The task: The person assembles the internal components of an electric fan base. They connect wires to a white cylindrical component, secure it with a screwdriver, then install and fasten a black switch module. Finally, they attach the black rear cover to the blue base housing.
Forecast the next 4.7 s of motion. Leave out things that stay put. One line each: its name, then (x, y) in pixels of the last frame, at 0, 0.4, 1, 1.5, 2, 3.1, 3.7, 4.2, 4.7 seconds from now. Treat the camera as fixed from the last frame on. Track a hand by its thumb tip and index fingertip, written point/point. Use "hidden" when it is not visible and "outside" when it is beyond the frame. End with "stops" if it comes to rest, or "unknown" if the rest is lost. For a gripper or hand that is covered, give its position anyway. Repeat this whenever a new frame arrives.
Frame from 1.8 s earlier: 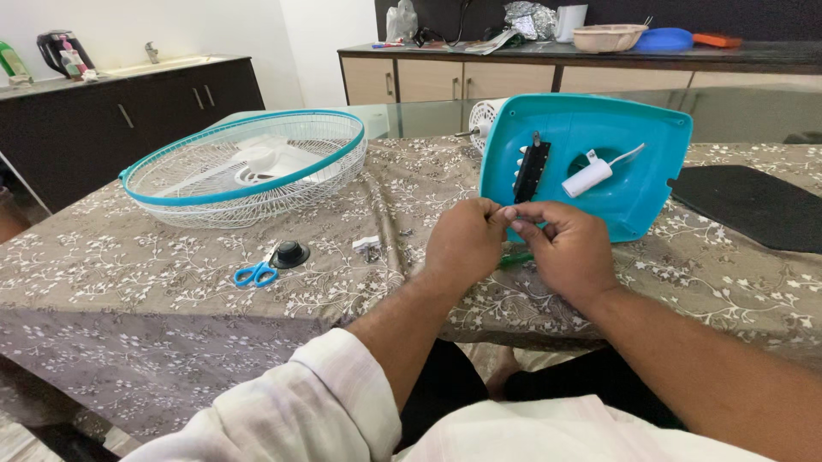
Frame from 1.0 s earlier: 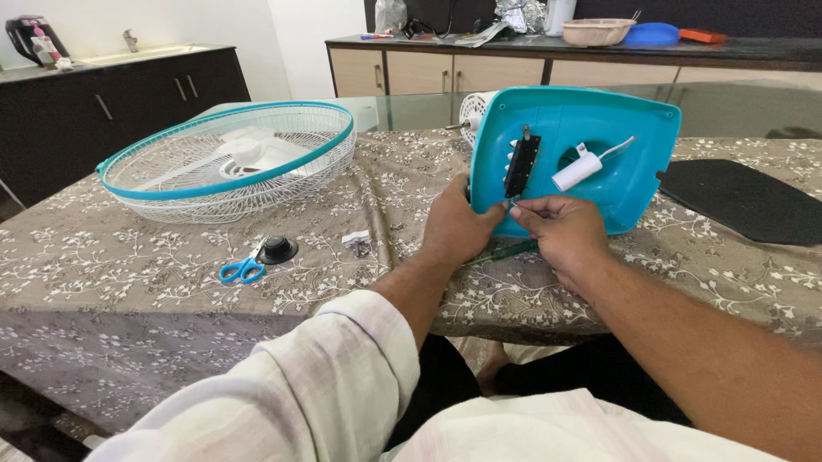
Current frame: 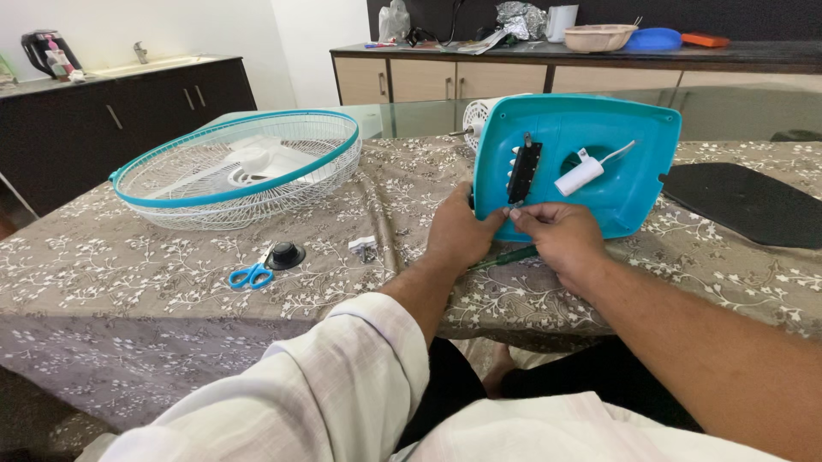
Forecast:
green screwdriver: (507, 257) (507, 257) (511, 252) (552, 234) (539, 221) (535, 228) (537, 235) (539, 237) (535, 230)
right hand: (514, 214)/(512, 218) (510, 211)/(516, 222) (503, 261)/(512, 248) (554, 247)/(558, 241) (549, 225)/(549, 233) (539, 230)/(537, 240) stops

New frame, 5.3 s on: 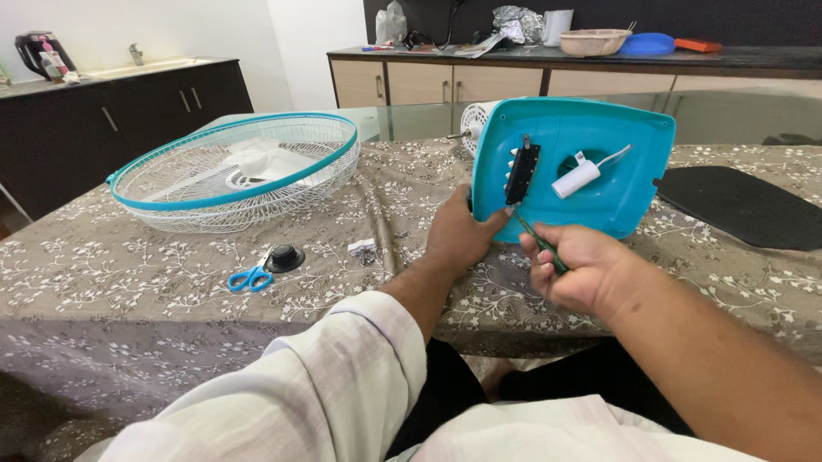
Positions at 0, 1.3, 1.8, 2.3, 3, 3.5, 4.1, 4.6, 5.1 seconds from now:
right hand: (540, 228)/(535, 233) (536, 231)/(527, 233) (536, 228)/(525, 234) (542, 223)/(533, 234) (540, 222)/(529, 229) (537, 220)/(522, 230) (529, 227)/(520, 237) (530, 233)/(513, 238) (533, 226)/(522, 233)

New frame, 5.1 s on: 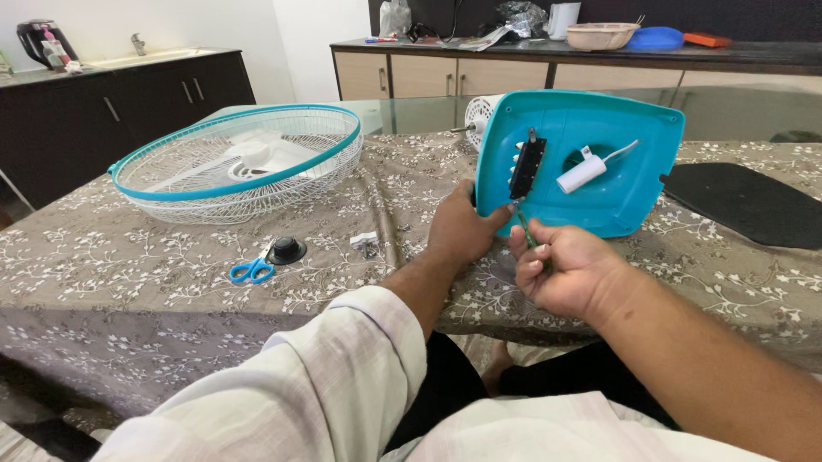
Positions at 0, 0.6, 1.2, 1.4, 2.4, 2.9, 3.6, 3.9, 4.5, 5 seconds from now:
green screwdriver: (529, 236) (531, 233) (518, 208) (498, 224) (366, 270) (364, 263) (361, 252) stops
small metal screw: hidden hidden hidden hidden hidden hidden (551, 196) (573, 178) (547, 158) (533, 141)
left hand: (510, 209)/(482, 196) (508, 213)/(480, 195) (488, 177)/(481, 184) (488, 202)/(506, 222) (375, 236)/(362, 233) (403, 260)/(397, 258) (549, 194)/(542, 209) (572, 177)/(555, 194) (528, 135)/(531, 92) (525, 140)/(528, 97)
right hand: (535, 222)/(525, 229) (538, 228)/(529, 235) (519, 209)/(515, 228) (498, 222)/(493, 237) (526, 256)/(547, 259) (528, 256)/(546, 259) (554, 208)/(544, 192) (576, 188)/(572, 188) (556, 156)/(550, 155) (536, 146)/(537, 142)

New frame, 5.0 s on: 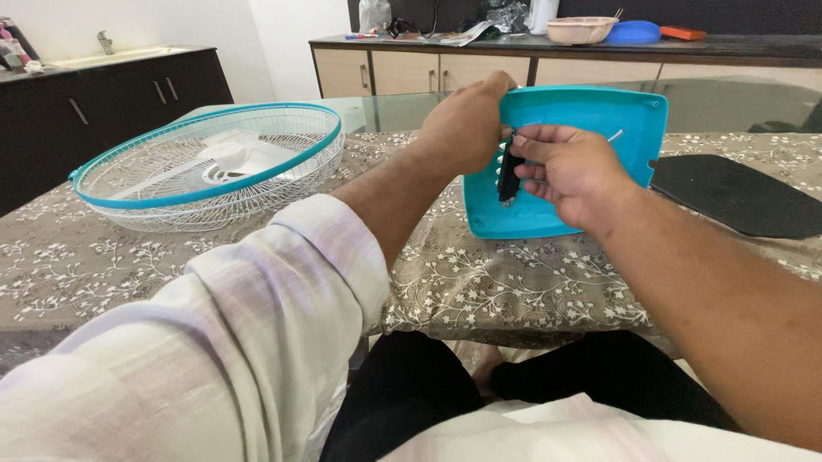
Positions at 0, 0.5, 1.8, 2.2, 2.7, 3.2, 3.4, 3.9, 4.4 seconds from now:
green screwdriver: (335, 262) (335, 262) (335, 262) (335, 262) (356, 272) (475, 205) (529, 233) (541, 206) (544, 199)
left hand: (505, 136)/(506, 92) (504, 136)/(506, 94) (486, 139)/(482, 62) (387, 212)/(385, 205) (356, 273)/(365, 266) (482, 208)/(490, 197) (530, 227)/(549, 216) (507, 187)/(522, 144) (519, 150)/(516, 83)
right hand: (516, 143)/(518, 138) (510, 142)/(510, 138) (481, 262)/(487, 253) (479, 264)/(489, 261) (481, 265)/(490, 261) (521, 208)/(496, 235) (540, 193)/(525, 229) (540, 193)/(528, 210) (547, 192)/(529, 210)

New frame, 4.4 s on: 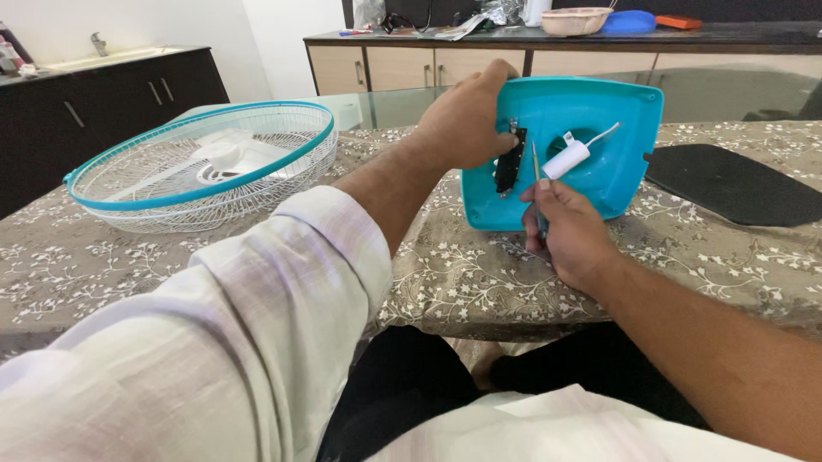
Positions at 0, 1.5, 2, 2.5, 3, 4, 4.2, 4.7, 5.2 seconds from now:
green screwdriver: (538, 190) (531, 153) (536, 163) (537, 164) (536, 162) (519, 151) (518, 151) (525, 158) (532, 175)
right hand: (543, 185)/(526, 202) (530, 157)/(522, 175) (535, 162)/(521, 169) (539, 159)/(524, 168) (537, 155)/(524, 166) (526, 156)/(516, 154) (542, 146)/(520, 158) (538, 152)/(528, 155) (539, 162)/(521, 173)

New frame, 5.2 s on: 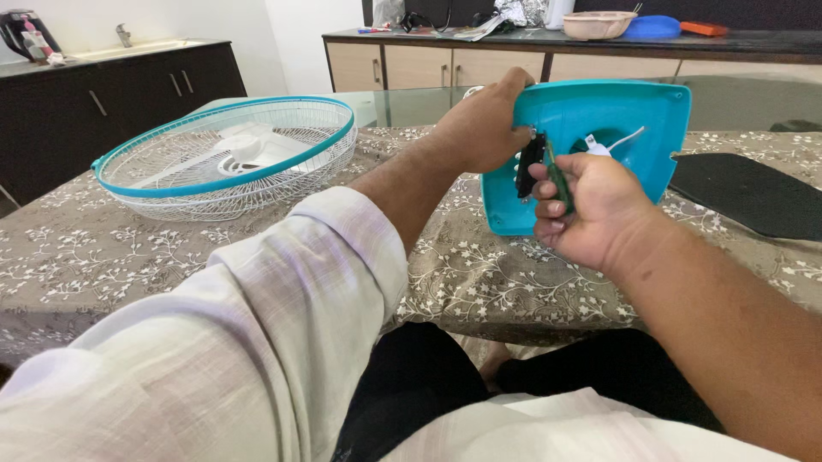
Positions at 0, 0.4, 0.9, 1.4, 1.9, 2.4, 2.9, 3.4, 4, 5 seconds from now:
green screwdriver: (556, 175) (552, 175) (559, 154) (563, 150) (559, 144) (558, 147) (566, 158) (563, 158) (560, 145) (556, 140)
left hand: (528, 132)/(524, 84) (526, 143)/(494, 136) (534, 180)/(498, 175) stops
right hand: (559, 161)/(540, 172) (555, 159)/(534, 174) (558, 165)/(566, 164) (566, 161)/(570, 165) (566, 136)/(563, 153) (566, 136)/(556, 152) (571, 149)/(550, 160) (575, 141)/(553, 162) (582, 141)/(553, 152) (564, 141)/(568, 153)

